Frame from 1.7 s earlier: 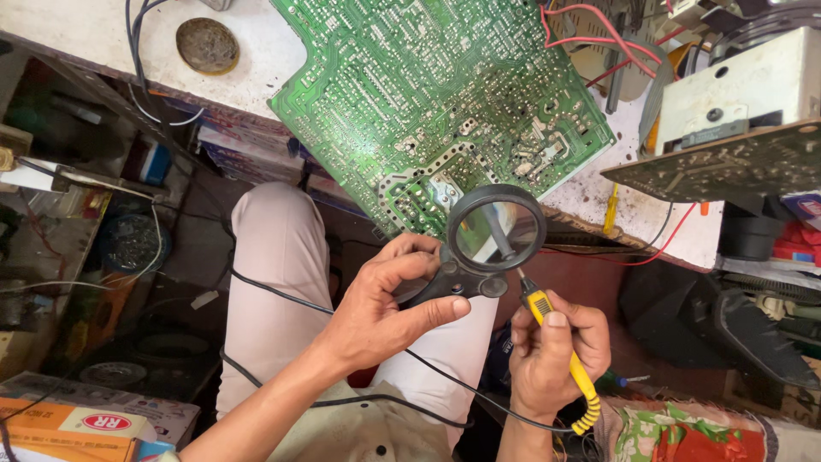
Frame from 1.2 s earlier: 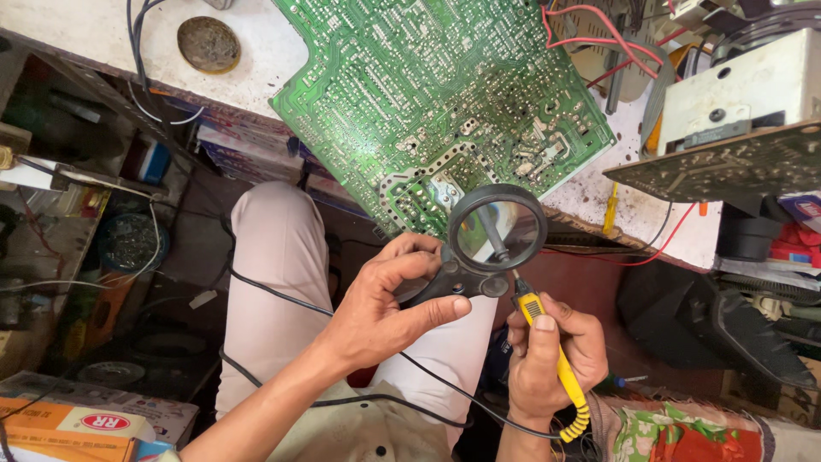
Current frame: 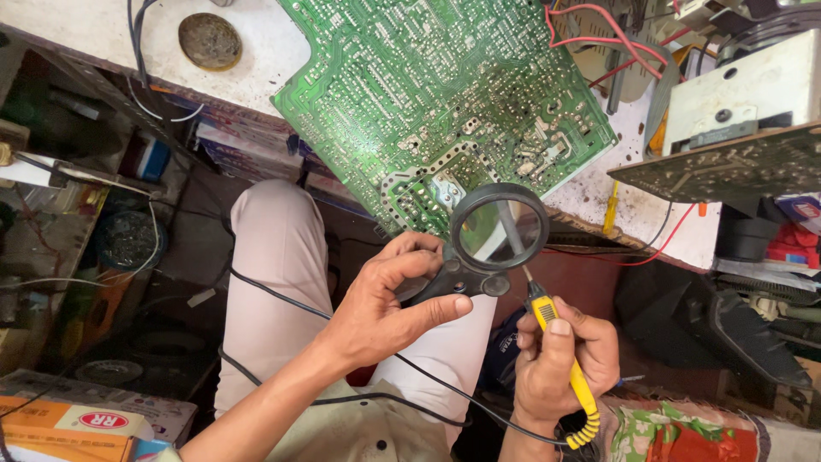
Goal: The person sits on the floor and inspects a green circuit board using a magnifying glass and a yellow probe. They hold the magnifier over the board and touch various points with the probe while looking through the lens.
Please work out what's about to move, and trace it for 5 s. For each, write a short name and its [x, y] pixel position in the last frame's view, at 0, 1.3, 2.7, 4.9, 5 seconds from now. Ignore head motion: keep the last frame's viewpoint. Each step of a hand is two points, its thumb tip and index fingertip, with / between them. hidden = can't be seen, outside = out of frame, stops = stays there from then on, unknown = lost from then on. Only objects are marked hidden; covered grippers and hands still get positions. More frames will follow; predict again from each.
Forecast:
black magnifying glass: [480, 249] [482, 248] [435, 240] [362, 228] [354, 219]
yellow soldering iron probe: [548, 314] [549, 312] [587, 294] outside [626, 458]
left hand: [464, 311]/[444, 286] [468, 312]/[450, 286] [422, 307]/[414, 287] [373, 273]/[370, 243] [362, 283]/[356, 265]
right hand: [559, 320]/[558, 311] [562, 319]/[560, 312] [609, 303]/[590, 299] outside/[631, 446] outside/[636, 437]

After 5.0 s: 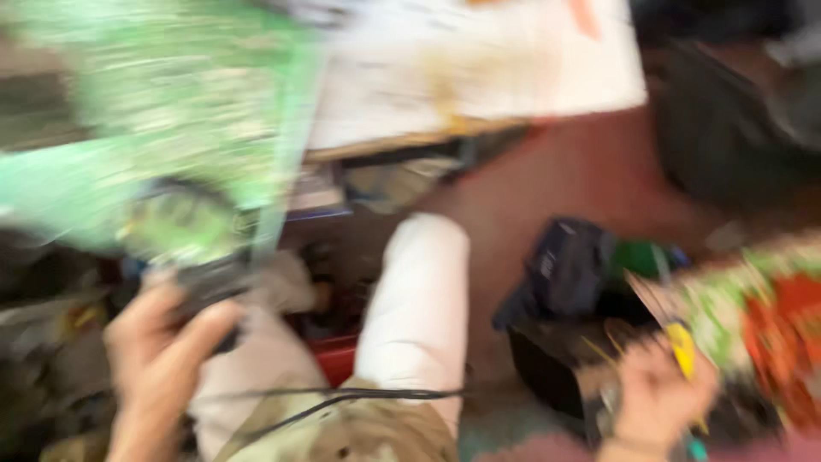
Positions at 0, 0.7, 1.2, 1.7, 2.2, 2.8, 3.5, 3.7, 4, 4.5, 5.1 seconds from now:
black magnifying glass: [192, 250] [290, 283] [229, 274] [227, 276] [244, 245] [275, 209] [273, 215] stops
yellow soldering iron probe: [680, 344] [72, 165] [21, 140] [53, 152] [526, 172] [510, 245] [428, 223] [427, 219] [427, 216] [433, 214] [423, 218]
left hand: [236, 306]/[226, 290] [303, 320]/[305, 310] [247, 307]/[257, 293] [247, 307]/[254, 292] [254, 297]/[251, 284] [280, 275]/[270, 249] [279, 283]/[270, 260] [280, 284]/[275, 260] stops
right hand: [717, 343]/[686, 316] [67, 166]/[61, 144] outside/[17, 126] [40, 151]/[54, 139] [561, 164]/[535, 152] [521, 251]/[519, 242] [433, 225]/[433, 207] [432, 219]/[432, 204] [434, 216]/[433, 201] [440, 217]/[440, 199] [430, 218]/[430, 200]

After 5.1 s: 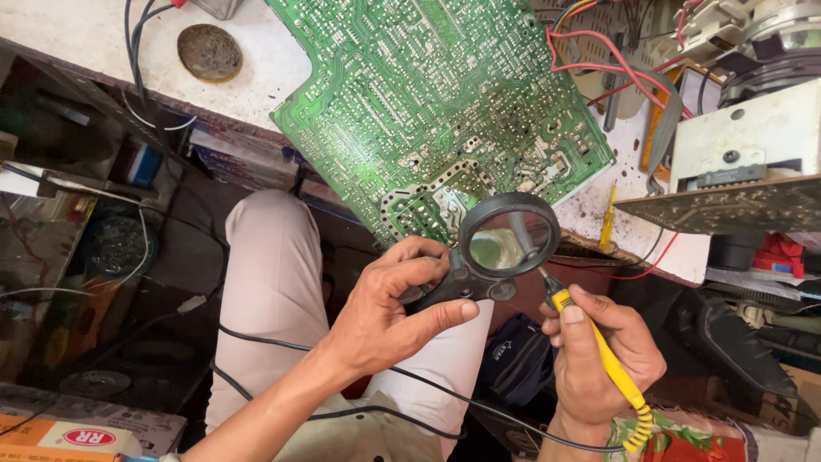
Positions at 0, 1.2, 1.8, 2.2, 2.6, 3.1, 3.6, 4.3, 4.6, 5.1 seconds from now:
yellow soldering iron probe: [567, 305] [650, 309] [635, 331] [575, 308] [568, 304] [569, 303] [571, 311] [572, 314] [571, 312] [568, 305]
right hand: [575, 309]/[580, 295] [661, 322]/[665, 307] [652, 347]/[641, 320] [584, 313]/[586, 299] [577, 306]/[580, 292] [580, 306]/[581, 291] [579, 314]/[581, 300] [579, 315]/[586, 301] [577, 314]/[584, 300] [577, 308]/[580, 292]

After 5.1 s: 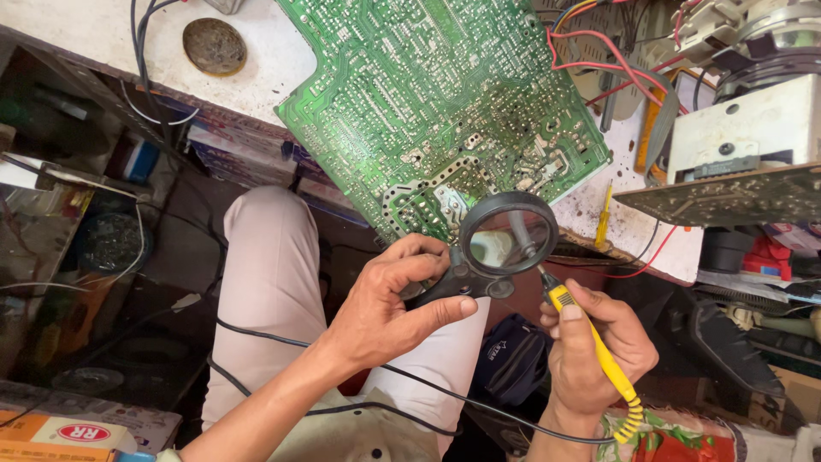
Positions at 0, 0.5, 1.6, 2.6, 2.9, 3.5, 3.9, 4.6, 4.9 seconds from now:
yellow soldering iron probe: [564, 302] [570, 304] [537, 317] [543, 318] [540, 322] [541, 321] [545, 321] [554, 315] [559, 323]
right hand: [573, 305]/[576, 289] [578, 308]/[583, 294] [535, 320]/[545, 297] [544, 319]/[555, 298] [544, 322]/[553, 302] [545, 321]/[555, 303] [549, 321]/[559, 303] [561, 318]/[569, 301] [566, 324]/[574, 308]

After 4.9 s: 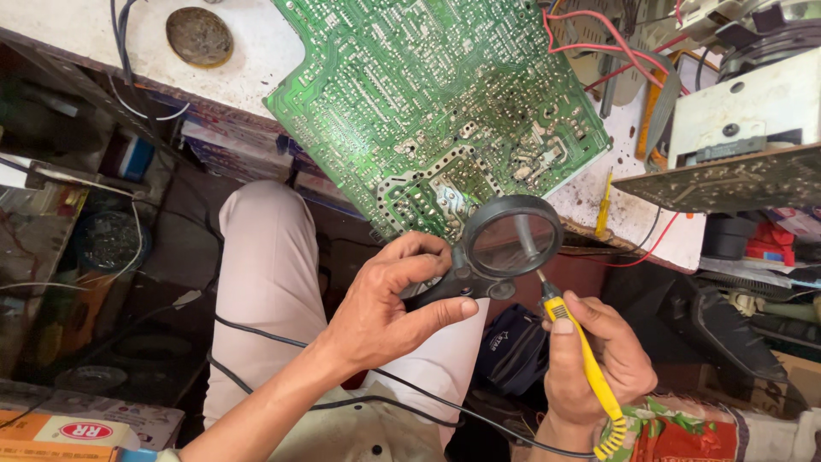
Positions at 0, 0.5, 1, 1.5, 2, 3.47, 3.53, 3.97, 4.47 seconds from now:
yellow soldering iron probe: [559, 313] [550, 313] [552, 316] [549, 316] [552, 315] [570, 291] [569, 292] [573, 286] [573, 286]
right hand: [567, 314]/[574, 298] [555, 313]/[563, 294] [558, 313]/[567, 298] [556, 313]/[565, 298] [559, 316]/[568, 300] [594, 291]/[573, 282] stops

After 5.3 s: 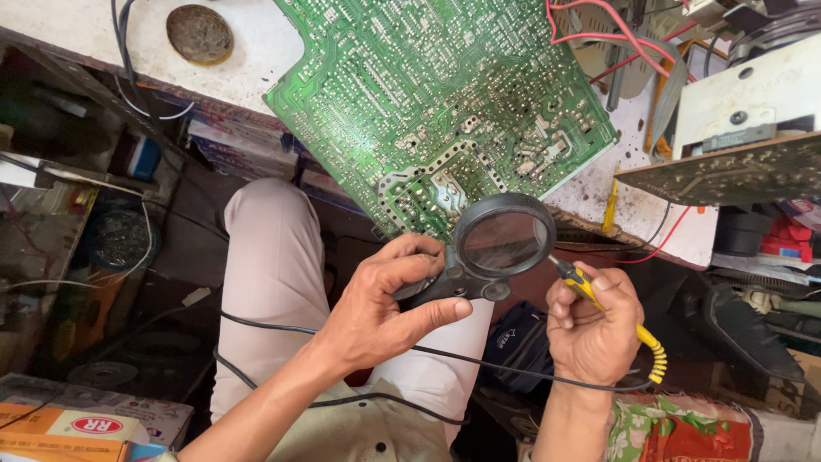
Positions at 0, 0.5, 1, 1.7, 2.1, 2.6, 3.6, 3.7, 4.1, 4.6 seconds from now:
yellow soldering iron probe: [580, 282] [585, 286] [577, 279] [574, 283] [578, 285] [569, 279] [567, 288] [567, 288] [561, 285] [574, 291]
right hand: [605, 283]/[583, 275] [613, 286]/[593, 281] [600, 279]/[580, 272] [591, 286]/[581, 271] [599, 292]/[585, 277] [587, 281]/[573, 267] [582, 291]/[581, 276] [581, 292]/[580, 277] [573, 291]/[574, 276] [589, 295]/[586, 280]

